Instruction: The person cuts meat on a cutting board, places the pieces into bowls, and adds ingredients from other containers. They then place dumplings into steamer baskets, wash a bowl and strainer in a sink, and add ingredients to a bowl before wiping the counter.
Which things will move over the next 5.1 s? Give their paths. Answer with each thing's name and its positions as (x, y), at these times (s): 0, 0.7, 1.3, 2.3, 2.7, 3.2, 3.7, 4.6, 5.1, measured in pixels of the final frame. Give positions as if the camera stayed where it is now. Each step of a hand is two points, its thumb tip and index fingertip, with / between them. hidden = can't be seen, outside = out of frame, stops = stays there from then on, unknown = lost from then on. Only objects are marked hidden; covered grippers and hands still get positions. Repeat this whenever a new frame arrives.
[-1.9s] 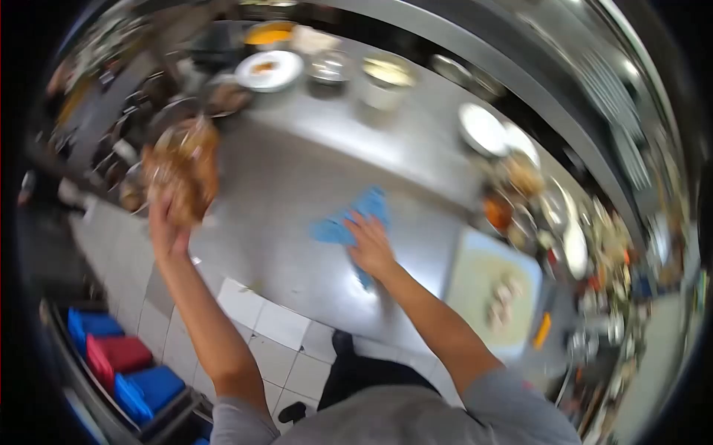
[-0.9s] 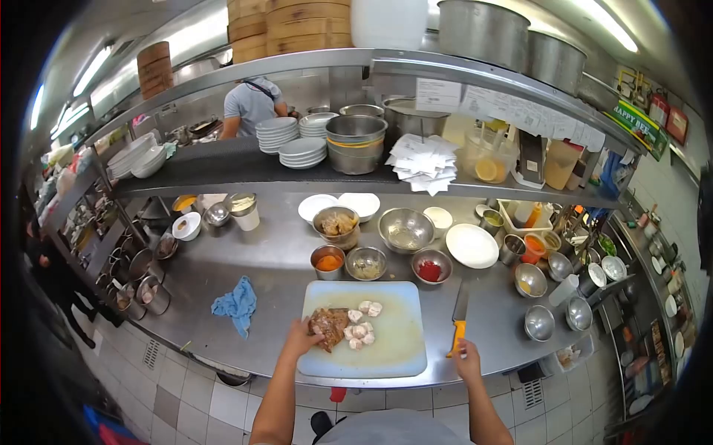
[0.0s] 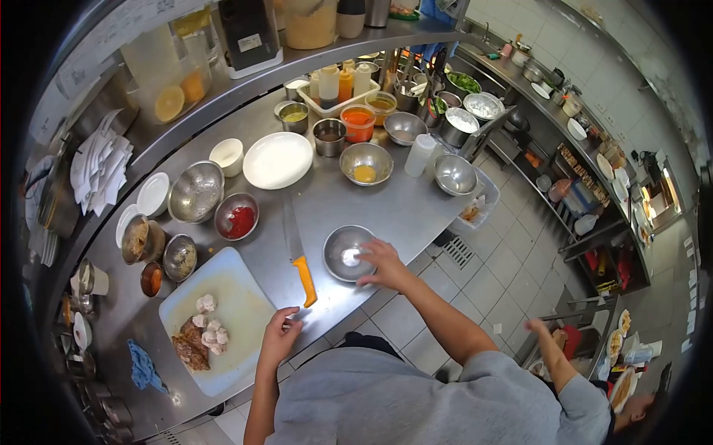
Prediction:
knife with orange handle: (299, 259) (295, 256) (279, 249) stops
small steel bowl: (350, 253) (381, 224) stops
small steel bowl: (455, 175) (407, 215) (384, 217) (436, 190) stops
small steel bowl: (85, 299) (85, 299) (85, 299) (85, 299) (85, 299) (119, 354) (265, 316) (339, 260) (339, 260)
left hand: (301, 325)/(297, 311) (308, 304)/(308, 294) (273, 346)/(268, 335) (103, 330)/(97, 328) (98, 309)/(94, 307) (122, 381)/(124, 382) (235, 372)/(234, 364) (181, 373)/(175, 365) (192, 356)/(177, 346)
right hand: (363, 271)/(361, 258) (400, 248)/(401, 240) (356, 259)/(349, 251) (170, 403)/(158, 389) (165, 399)/(158, 384) (161, 398)/(141, 367) (300, 354)/(295, 342) (294, 277)/(287, 266) (235, 309)/(230, 292)

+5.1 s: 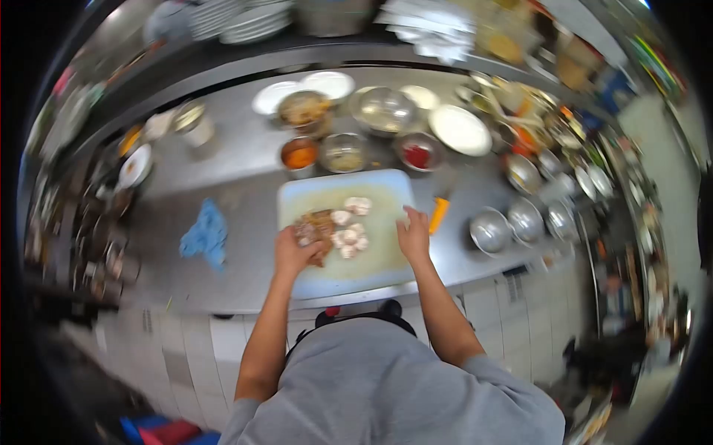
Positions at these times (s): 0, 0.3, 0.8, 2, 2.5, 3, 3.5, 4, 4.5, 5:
plastic bag of marinated meat: (313, 236) (325, 245) (413, 232) (428, 221) (455, 223) stops
plastic bag of marinated meat: (320, 225) (320, 225) (320, 225) (320, 225) (320, 225) (320, 225) (313, 247) (442, 230) stops
knife with orange handle: (442, 199) (447, 208) (446, 269) (447, 274) (425, 254) (449, 298) (467, 281) (469, 280) (442, 272) (439, 283)
left hand: (321, 246)/(300, 229) (336, 260)/(320, 246) (419, 250)/(418, 223) (426, 238)/(417, 232) (415, 242)/(411, 239) (359, 225)/(360, 221) (310, 242)/(305, 233) (438, 232)/(433, 226) (422, 236)/(418, 233) (414, 229)/(411, 225)
right hand: (399, 224)/(406, 207) (437, 229)/(451, 216) (447, 286)/(452, 278) (456, 293)/(462, 268) (431, 274)/(437, 247) (452, 318)/(457, 292) (470, 296)/(480, 272) (470, 300)/(481, 273) (446, 289)/(452, 264) (445, 308)/(447, 281)

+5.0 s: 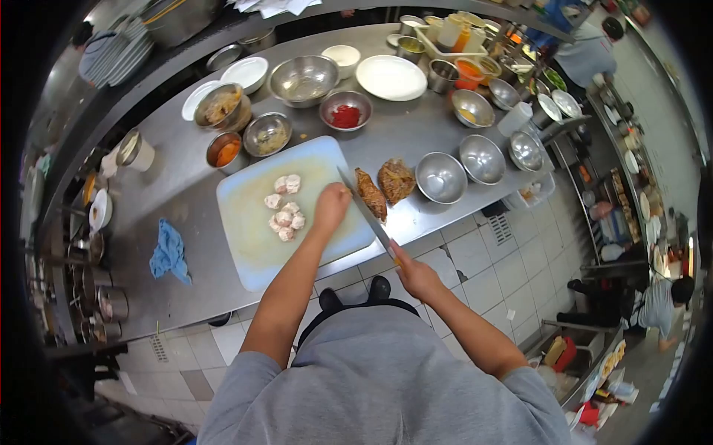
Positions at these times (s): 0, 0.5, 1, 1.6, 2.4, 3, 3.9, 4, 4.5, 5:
plastic bag of marinated meat: (396, 179) (396, 179) (396, 179) (396, 179) (396, 179) (396, 179) (396, 179) (396, 179) (392, 173) (388, 165)
plastic bag of marinated meat: (371, 194) (371, 194) (371, 194) (386, 196) (393, 206) (445, 175) (458, 159) (459, 159) (448, 164) (451, 193)
knife with orange handle: (389, 245) (344, 227) (321, 202) stops
left hand: (347, 193)/(344, 190) (301, 232)/(303, 230) (354, 210)/(382, 216) (391, 180)/(374, 159) (400, 188)/(386, 189) (430, 173)/(429, 166) (447, 148)/(446, 149) (451, 144)/(451, 142) (418, 193)/(413, 155) (399, 151)/(394, 144)
right hand: (399, 271)/(395, 242) (343, 244)/(351, 221) (363, 236)/(361, 215) (582, 132)/(583, 138) (400, 210)/(396, 198) (463, 181)/(456, 170) (458, 145)/(461, 146) (456, 141)/(460, 142) (450, 143)/(453, 141) (446, 165)/(442, 161)

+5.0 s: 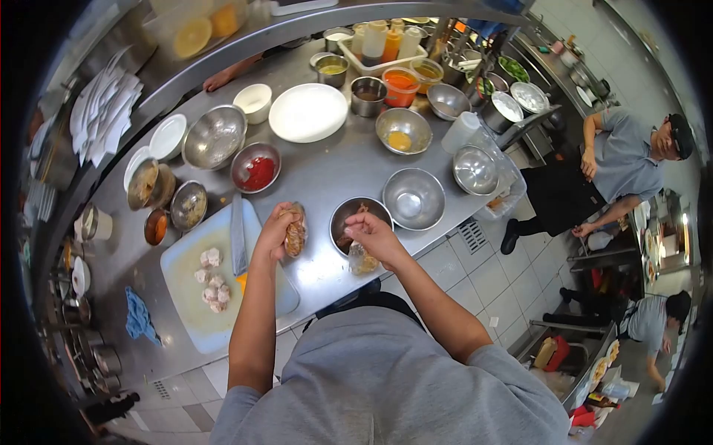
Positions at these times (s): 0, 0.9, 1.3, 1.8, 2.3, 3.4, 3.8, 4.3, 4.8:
plastic bag of marinated meat: (294, 231) (414, 202) (438, 196) (516, 156) hidden hidden hidden hidden hidden
left hand: (300, 216)/(297, 206) (395, 190)/(392, 189) (437, 174)/(433, 178) (332, 184)/(335, 184) (214, 262)/(215, 261) (183, 278)/(178, 274) stops
right hand: (349, 230)/(347, 223) (437, 199)/(439, 197) (428, 182)/(437, 167) (530, 147)/(528, 147) (514, 117)/(514, 113) (187, 205)/(188, 203) (294, 205)/(295, 201) (375, 219)/(376, 215) (418, 187)/(418, 183)

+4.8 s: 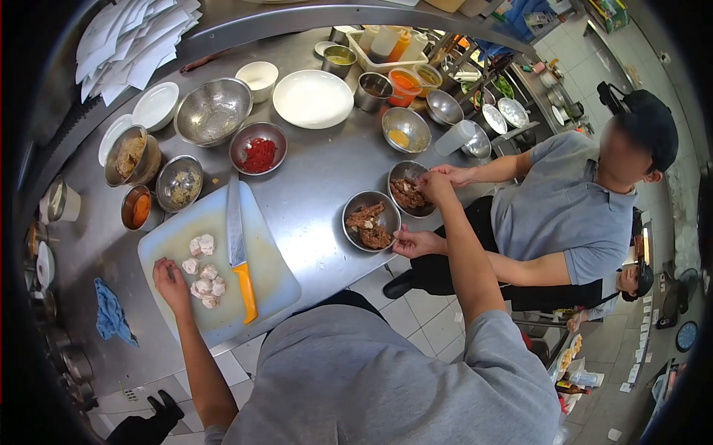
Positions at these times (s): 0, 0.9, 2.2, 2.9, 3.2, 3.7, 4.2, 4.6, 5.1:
right hand: (420, 184)/(419, 180) (172, 184)/(166, 184) (330, 142)/(326, 139) (421, 184)/(420, 179) (398, 200)/(394, 197) (383, 222)/(382, 219) (259, 155)/(260, 156) (263, 150)/(259, 147) (265, 150)/(264, 145)

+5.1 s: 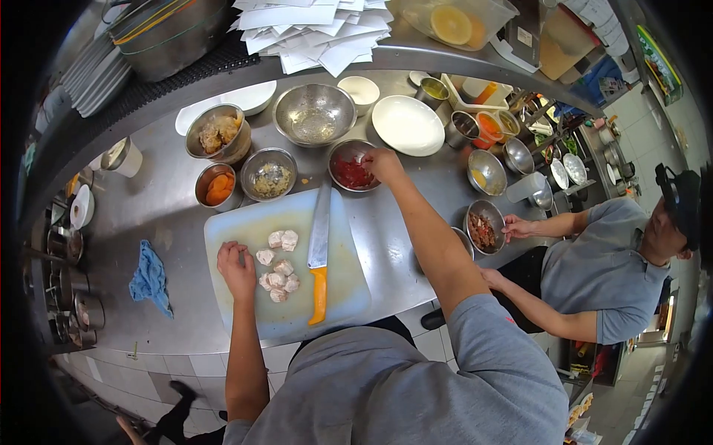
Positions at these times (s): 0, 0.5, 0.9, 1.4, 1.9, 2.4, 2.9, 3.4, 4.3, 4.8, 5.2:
blue cloth: (149, 278) (149, 278) (149, 278) (149, 278) (149, 278) (153, 273) (200, 307) (188, 319) (174, 290) stops
left hand: (246, 253)/(244, 250) (245, 251)/(244, 249) (245, 253)/(245, 250) (247, 287)/(237, 277) (193, 326)/(170, 319) (153, 277)/(138, 266) (189, 319)/(180, 312) (152, 333)/(147, 329) unknown
right hand: (365, 164)/(364, 160) (460, 235)/(460, 231) (476, 260)/(474, 251) (380, 265)/(386, 258) (297, 309)/(265, 298) (234, 348)/(210, 329) (199, 337)/(185, 308) (167, 325)/(161, 316) (238, 299)/(243, 285) (247, 302)/(251, 285) (224, 314)/(230, 291)

